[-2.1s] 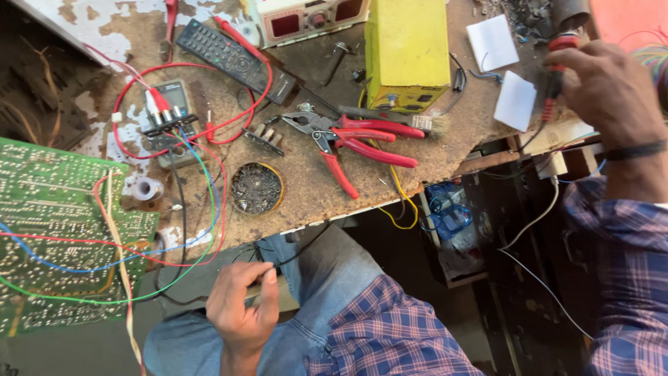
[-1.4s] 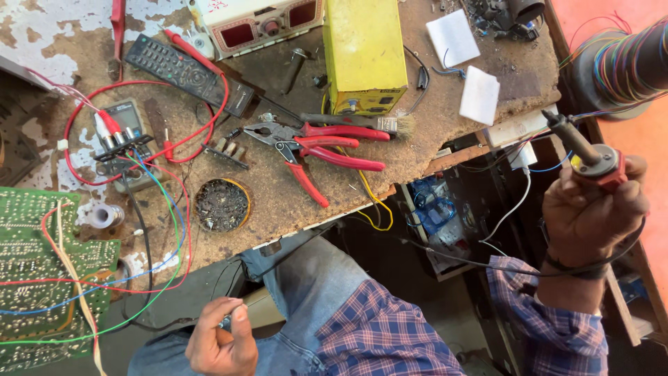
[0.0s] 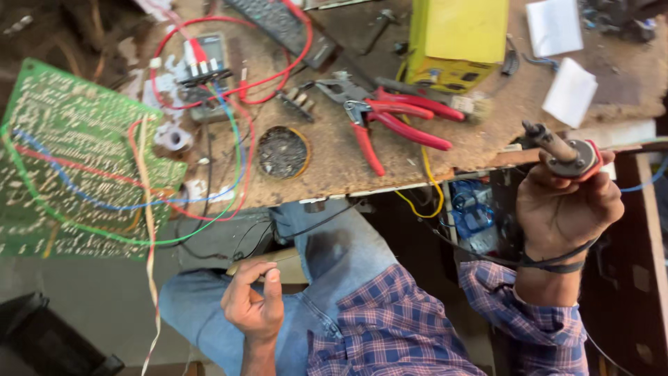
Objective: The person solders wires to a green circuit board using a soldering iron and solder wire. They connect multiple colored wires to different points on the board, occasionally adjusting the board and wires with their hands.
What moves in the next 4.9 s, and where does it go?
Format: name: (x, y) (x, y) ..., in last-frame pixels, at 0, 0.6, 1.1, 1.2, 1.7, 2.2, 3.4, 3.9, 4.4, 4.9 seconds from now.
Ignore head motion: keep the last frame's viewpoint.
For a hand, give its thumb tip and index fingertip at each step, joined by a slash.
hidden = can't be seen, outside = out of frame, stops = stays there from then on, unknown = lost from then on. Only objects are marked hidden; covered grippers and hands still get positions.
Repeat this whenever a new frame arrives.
red-handled soldering iron: (576, 159) (514, 155) outside outside (637, 125) (634, 89) (239, 54) (255, 77) (242, 85) (301, 32)
left hand: (273, 268)/(268, 265) (267, 275)/(262, 274) (285, 251)/(281, 250) (290, 252)/(284, 249) (281, 261)/(278, 262) (279, 272)/(275, 270) (131, 197)/(107, 200) (115, 191)/(85, 192) (90, 201)/(48, 214) (201, 173)/(175, 170)
right hand: (596, 183)/(602, 177) (557, 165)/(541, 160) outside outside (633, 135)/(622, 132) (622, 111)/(611, 109) (281, 82)/(271, 72) (283, 82)/(272, 81) (279, 93)/(262, 84) (321, 57)/(316, 40)

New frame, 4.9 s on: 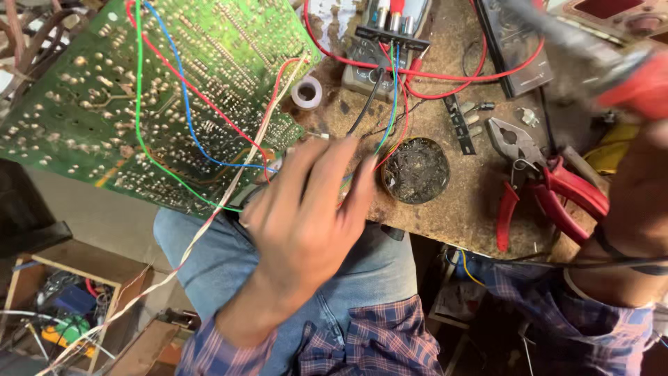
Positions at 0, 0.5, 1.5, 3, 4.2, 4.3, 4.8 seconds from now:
red-handled soldering iron: (637, 86) (531, 111) (536, 121) (518, 118) (536, 73) (533, 64) (524, 85)
green wire: (204, 198) (204, 198) (204, 198) (204, 198) (204, 198) (204, 198) (302, 249)
black RCA socket panel: (392, 38) (403, 26) (417, 43) (414, 43) (416, 76) stops
left hand: (366, 159)/(348, 141) (406, 70)/(390, 50) (414, 71)/(401, 63) (410, 68)/(400, 56) (427, 107)/(408, 67) (399, 138)/(383, 95) (151, 111)/(117, 87)
right hand: (641, 144)/(636, 107) (556, 149)/(575, 132) (568, 167)/(580, 142) (547, 158)/(554, 135) (516, 194)/(525, 179) (508, 205)/(515, 188) (497, 198)/(508, 173)

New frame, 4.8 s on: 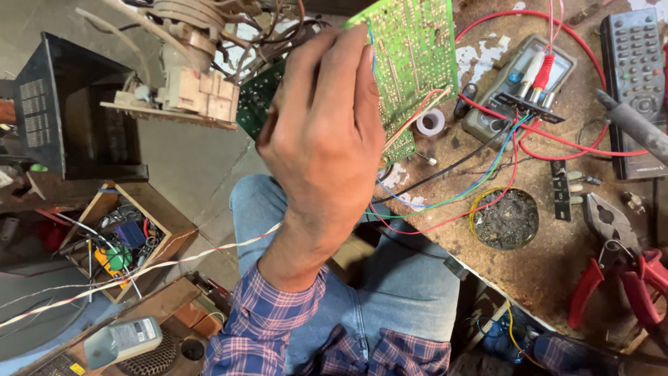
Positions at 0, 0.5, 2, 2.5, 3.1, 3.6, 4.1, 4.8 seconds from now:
red-handled soldering iron: (647, 132) (518, 104) (552, 102) (660, 95) outside outside hidden hidden
green wire: (407, 214) (406, 218) (405, 229) (419, 238) (458, 242) (474, 208) (518, 237) (554, 255)
left hand: (363, 62)/(358, 36) (363, 55)/(353, 33) (352, 59)/(343, 33) (413, 272)/(406, 264) (400, 256)/(394, 247) (369, 243)/(366, 222) (396, 294)/(416, 281) (412, 316)/(434, 290)
right hand: (588, 228)/(605, 208) (541, 152)/(568, 132) (583, 144)/(598, 118) outside outside outside outside (421, 309)/(428, 316)

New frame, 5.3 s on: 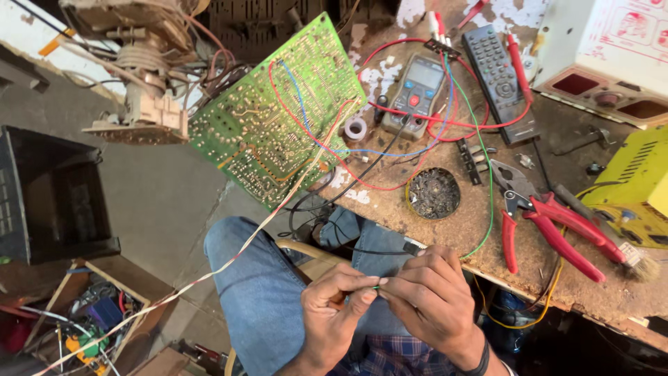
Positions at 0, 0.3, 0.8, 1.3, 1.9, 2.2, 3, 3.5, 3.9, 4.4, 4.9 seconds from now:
green wire: (491, 209) (502, 208) (492, 206) (487, 196) (496, 185) (463, 206) (430, 197) (424, 188) (419, 180) (413, 226) (446, 180)
black power cord with plug: (376, 252) (376, 252) (376, 252) (376, 252) (376, 252) (376, 252) (376, 252) (344, 268) (399, 326) (487, 372) (476, 357)
left hand: (372, 291)/(373, 283) (370, 290)/(366, 287) (379, 288)/(372, 284) (382, 289)/(376, 285) (380, 295)/(379, 286) (376, 290)/(381, 260) (372, 292)/(369, 286) (381, 291)/(376, 287) (379, 293)/(375, 287) (414, 295)/(413, 288) (403, 277)/(387, 261)
right hand: (381, 288)/(388, 279) (378, 293)/(389, 279) (386, 283)/(391, 275) (392, 285)/(393, 277) (410, 281)/(414, 279) (372, 291)/(375, 280) (429, 259)/(437, 257) (392, 324)/(391, 318) (427, 346)/(427, 341) outside outside

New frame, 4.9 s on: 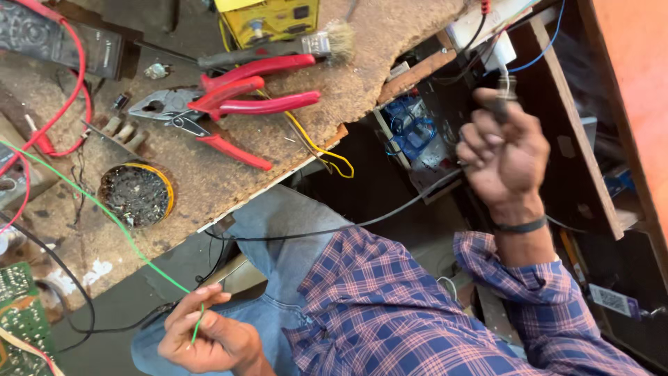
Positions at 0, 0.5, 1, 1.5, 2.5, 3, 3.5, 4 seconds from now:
green wire: (110, 214) (109, 208) (107, 208) (103, 205) (102, 237) (58, 255) (5, 204) outside
black power cord with plug: (360, 223) (358, 199) (348, 192) (353, 190) (262, 213) stops
left hand: (203, 312)/(190, 312) (219, 307)/(203, 305) (224, 305)/(210, 303) (229, 300)/(216, 298) (209, 324)/(201, 325) (156, 343)/(154, 338) (199, 280)/(200, 276) (234, 244)/(233, 248)
right hand: (515, 107)/(484, 102) (471, 85)/(468, 76) (483, 77)/(478, 80) (485, 75)/(481, 70) (373, 192)/(385, 173) (164, 357)/(114, 373) outside outside

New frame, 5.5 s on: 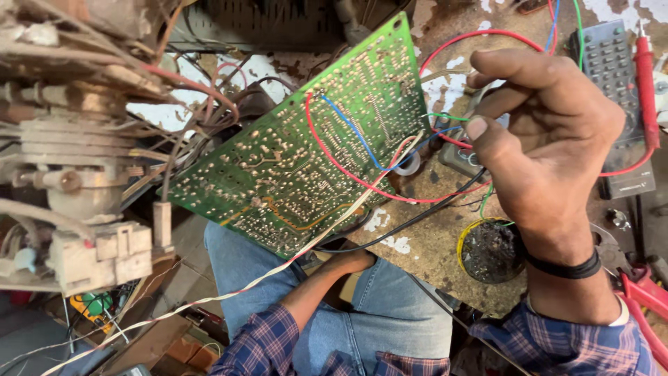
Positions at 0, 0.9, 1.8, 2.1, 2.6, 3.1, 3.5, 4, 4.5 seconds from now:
green wire: (485, 198) (493, 202) (460, 197) (454, 200) (447, 210) stops
left hand: (371, 254)/(374, 245) (372, 256)/(373, 251) (373, 251)/(373, 238) (371, 253)/(369, 236) (366, 250)/(361, 231) (366, 249)/(360, 230) stops
right hand: (475, 117)/(488, 60) (483, 121)/(496, 69) (456, 134)/(442, 88) (435, 154)/(432, 135) (430, 171)/(427, 154) (429, 170)/(427, 150) (433, 167)/(432, 147) (430, 165)/(430, 143) (426, 163)/(426, 140)

